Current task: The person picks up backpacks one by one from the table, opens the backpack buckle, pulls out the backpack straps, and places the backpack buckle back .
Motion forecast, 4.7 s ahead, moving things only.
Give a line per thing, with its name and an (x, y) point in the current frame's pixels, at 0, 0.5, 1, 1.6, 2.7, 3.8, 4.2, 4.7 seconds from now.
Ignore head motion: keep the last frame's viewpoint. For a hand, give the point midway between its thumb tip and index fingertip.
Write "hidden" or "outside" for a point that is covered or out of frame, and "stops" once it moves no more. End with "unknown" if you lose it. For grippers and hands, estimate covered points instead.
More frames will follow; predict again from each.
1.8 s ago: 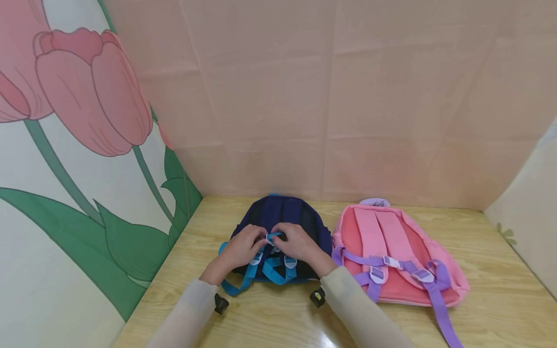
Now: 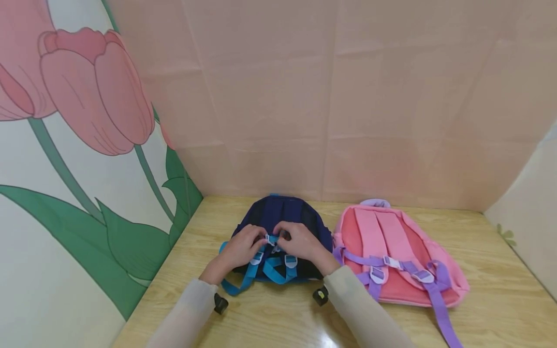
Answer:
right hand: (286, 237) (279, 242) (278, 242) (279, 242) (286, 243) (290, 242) (293, 243) (295, 244)

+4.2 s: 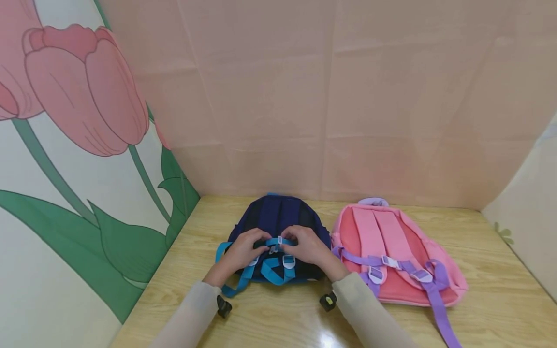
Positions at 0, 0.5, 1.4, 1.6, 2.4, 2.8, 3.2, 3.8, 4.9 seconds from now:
blue chest strap of navy backpack: (278, 242) (279, 242) (283, 243) (284, 243) (287, 243) (288, 245) (290, 247) (292, 251) (298, 252)
right hand: (291, 244) (293, 244) (300, 245) (302, 245) (307, 246) (311, 247) (315, 251) (321, 256) (331, 249)

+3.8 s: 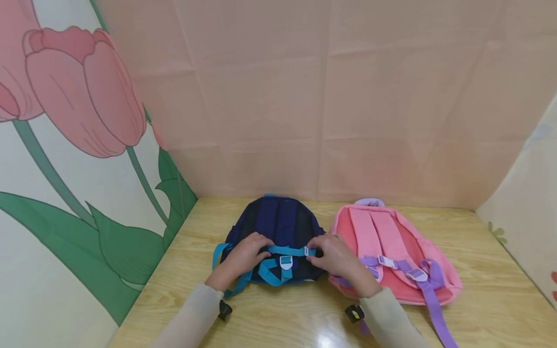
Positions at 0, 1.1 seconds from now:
left hand: (283, 251) (292, 243)
right hand: (318, 256) (328, 249)

